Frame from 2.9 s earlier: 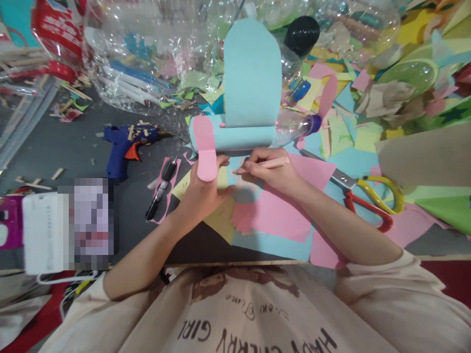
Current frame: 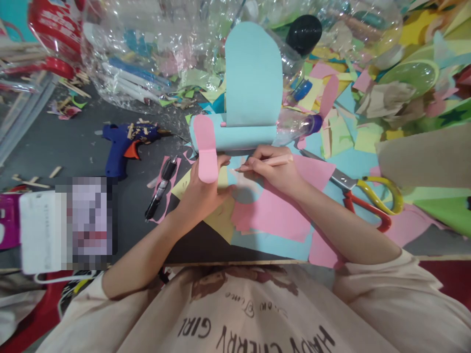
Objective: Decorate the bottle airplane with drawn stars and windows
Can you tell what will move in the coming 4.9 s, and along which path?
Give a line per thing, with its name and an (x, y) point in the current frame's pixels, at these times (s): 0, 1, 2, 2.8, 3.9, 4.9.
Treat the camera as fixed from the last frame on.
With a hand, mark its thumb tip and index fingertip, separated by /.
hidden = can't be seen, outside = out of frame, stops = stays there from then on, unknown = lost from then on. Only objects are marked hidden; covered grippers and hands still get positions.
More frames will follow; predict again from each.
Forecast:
bottle airplane with blue and pink paper wings: (250, 137) (250, 137) (250, 137) (250, 137) (253, 152) (259, 82)
pale pink marker pen: (265, 163) (267, 162) (269, 161) (323, 129) (311, 128) (350, 99)
left hand: (227, 185)/(229, 162) (226, 186)/(229, 162) (228, 186)/(230, 162) (220, 172)/(227, 160) (207, 155)/(204, 133) (188, 150)/(189, 130)
right hand: (244, 160)/(254, 172) (249, 161)/(259, 175) (250, 160)/(262, 171) (299, 127)/(291, 116) (287, 163)/(278, 132) (299, 129)/(311, 96)

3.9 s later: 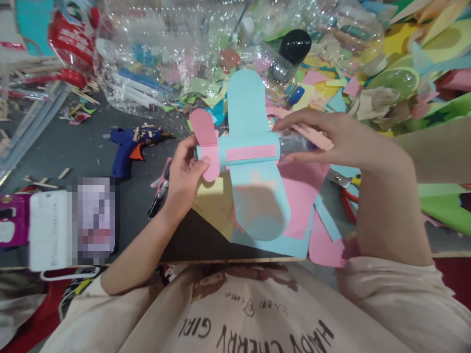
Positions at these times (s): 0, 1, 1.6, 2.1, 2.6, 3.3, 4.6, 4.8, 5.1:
bottle airplane with blue and pink paper wings: (250, 152) (255, 88) (233, 110) (243, 112) (256, 144) (256, 138) stops
pale pink marker pen: (303, 129) (336, 102) (253, 168) (350, 144) (312, 177) (295, 175) (310, 168) (307, 170) (302, 170)
left hand: (208, 155)/(204, 135) (190, 151)/(191, 132) (218, 173)/(211, 133) (215, 160)/(204, 144) (205, 147)/(190, 130) (210, 167)/(212, 141) (240, 198)/(247, 193) (242, 200)/(246, 195) (244, 203)/(249, 197)
right hand: (283, 162)/(273, 133) (292, 129)/(301, 100) (233, 186)/(228, 164) (380, 155)/(318, 98) (323, 186)/(289, 151) (290, 180)/(268, 161) (284, 164)/(275, 167) (278, 163)/(280, 165) (271, 169)/(272, 172)

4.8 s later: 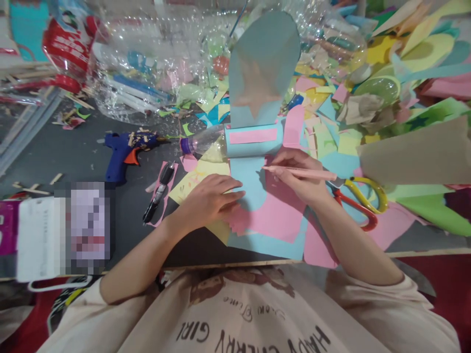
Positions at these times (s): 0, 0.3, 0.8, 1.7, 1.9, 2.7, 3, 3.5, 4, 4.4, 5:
pale pink marker pen: (300, 173) (295, 173) (263, 177) (266, 178) (274, 178) (293, 176) (302, 177) (298, 181) (293, 183) (285, 195) (271, 213)
right hand: (272, 167)/(274, 169) (266, 173)/(266, 176) (241, 178)/(245, 182) (245, 179)/(249, 185) (253, 178)/(257, 184) (270, 174)/(268, 183) (274, 173)/(275, 184) (272, 174)/(272, 178) (270, 177)/(270, 183) (262, 188)/(264, 198) (250, 206)/(250, 217)

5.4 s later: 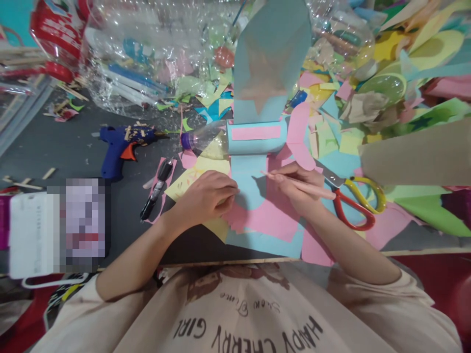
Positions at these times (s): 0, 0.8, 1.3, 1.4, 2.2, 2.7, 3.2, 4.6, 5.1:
pale pink marker pen: (300, 185) (276, 173) (276, 174) (275, 176) (273, 198) (278, 192) (278, 171) (291, 181) (262, 183)
right hand: (269, 178)/(266, 181) (260, 172)/(258, 168) (259, 173)/(255, 170) (259, 174)/(254, 173) (252, 198)/(247, 204) (255, 190)/(254, 195) (261, 170)/(258, 167) (273, 168)/(271, 186) (246, 186)/(241, 179)

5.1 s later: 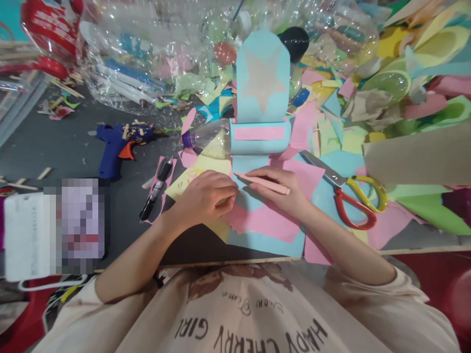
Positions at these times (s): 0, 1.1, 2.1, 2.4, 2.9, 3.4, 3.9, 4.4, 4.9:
pale pink marker pen: (263, 182) (298, 194) (280, 173) (281, 176) (280, 177) (281, 175) (282, 174) (283, 175) (286, 174)
right hand: (248, 185)/(242, 178) (276, 196)/(276, 203) (263, 172)/(260, 169) (262, 175)/(257, 175) (262, 174)/(259, 177) (263, 172)/(260, 174) (263, 171)/(261, 174) (262, 173)/(260, 176) (266, 170)/(266, 175)

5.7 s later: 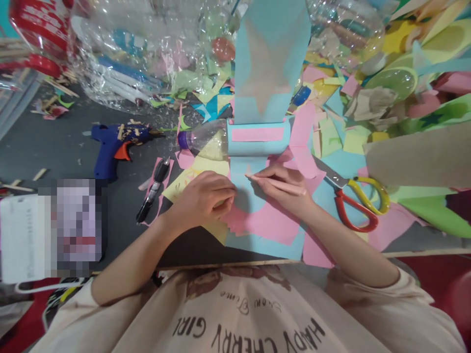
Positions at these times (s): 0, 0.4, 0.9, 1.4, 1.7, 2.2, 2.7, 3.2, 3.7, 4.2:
right hand: (256, 181)/(254, 186) (257, 179)/(257, 186) (257, 180)/(256, 188) (260, 177)/(257, 182) (256, 181)/(259, 191) (263, 177)/(259, 182) (253, 183)/(259, 194) (256, 185)/(258, 195) (263, 177)/(262, 179) (257, 184)/(259, 189)

